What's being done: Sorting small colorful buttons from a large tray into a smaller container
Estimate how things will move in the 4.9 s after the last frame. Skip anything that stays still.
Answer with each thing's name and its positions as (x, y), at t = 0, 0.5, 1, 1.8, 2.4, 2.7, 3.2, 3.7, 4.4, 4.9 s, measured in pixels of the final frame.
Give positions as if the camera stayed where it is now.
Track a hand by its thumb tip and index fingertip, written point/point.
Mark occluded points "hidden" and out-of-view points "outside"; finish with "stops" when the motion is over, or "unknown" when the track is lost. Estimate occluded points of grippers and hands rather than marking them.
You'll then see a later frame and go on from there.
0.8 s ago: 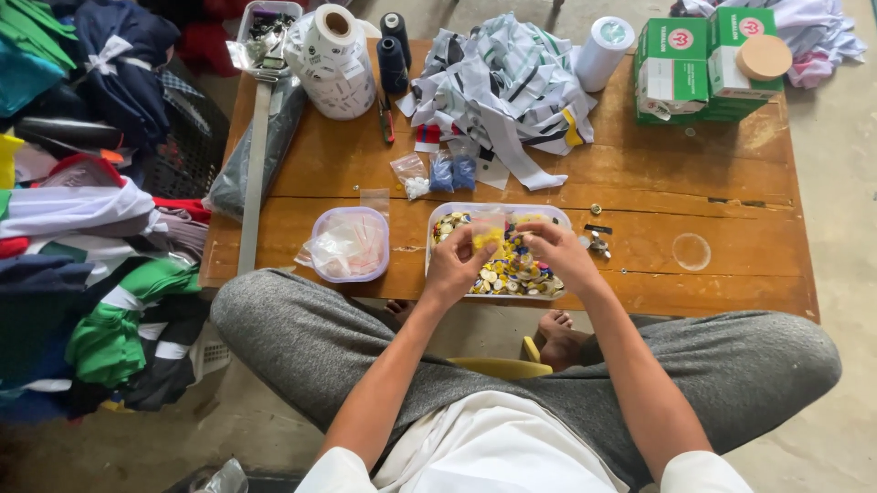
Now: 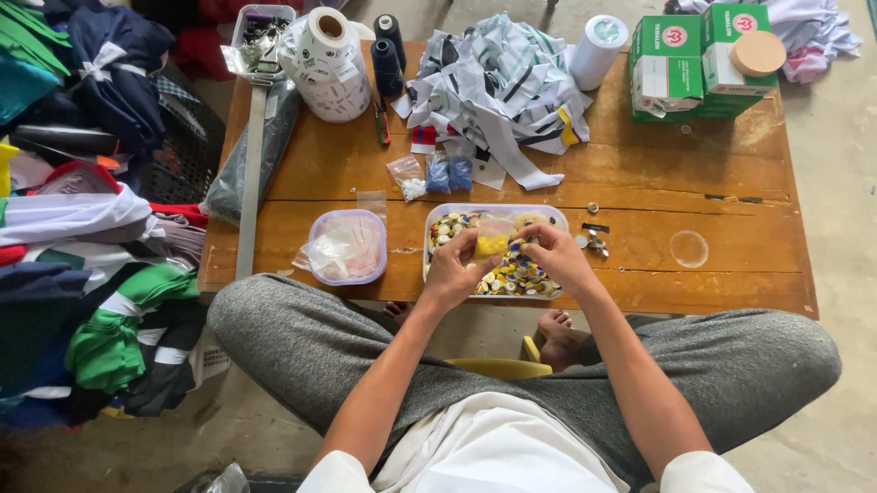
small clear zip bag of yellow buttons: (492, 238) (496, 240) (500, 245) (492, 245) (489, 239) (490, 239) (483, 242) (486, 248) (496, 256) (496, 250)
left hand: (504, 261)/(495, 234) (507, 259)/(498, 240) (507, 256)/(498, 238) (500, 247)/(503, 233) (493, 256)/(487, 214) (498, 253)/(493, 235) (495, 249)/(486, 248) (506, 248)/(498, 238) (512, 260)/(507, 256) (507, 256)/(505, 250)
right hand: (522, 247)/(516, 233) (518, 247)/(510, 235) (527, 227)/(525, 219) (518, 245)/(520, 226) (512, 249)/(506, 238) (529, 234)/(519, 227) (522, 243)/(514, 225) (518, 247)/(506, 240) (515, 248)/(511, 234) (526, 243)/(517, 230)

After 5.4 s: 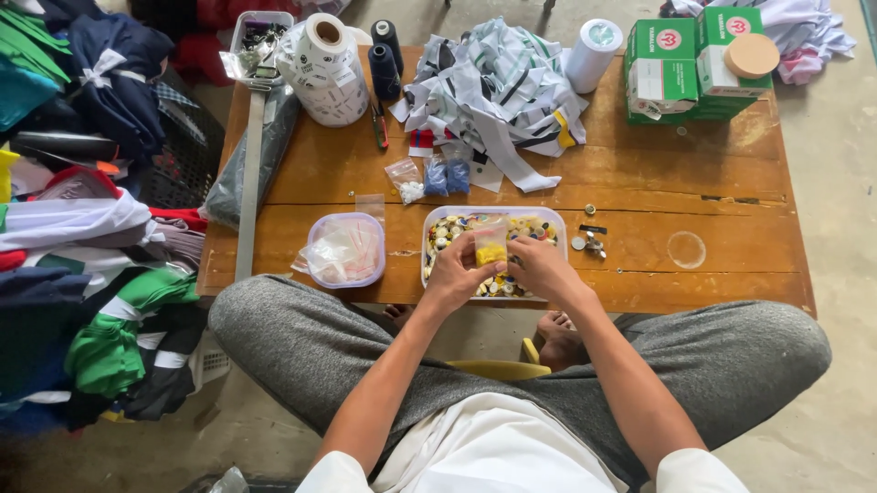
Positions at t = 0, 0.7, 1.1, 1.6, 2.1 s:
left hand: (509, 267)/(494, 239) (504, 256)/(487, 237) (502, 259)/(487, 238) (496, 254)/(481, 239) (497, 248)/(479, 240)
right hand: (505, 267)/(503, 256) (523, 242)/(513, 224) (510, 251)/(509, 229) (515, 244)/(511, 228) (509, 260)/(506, 252)

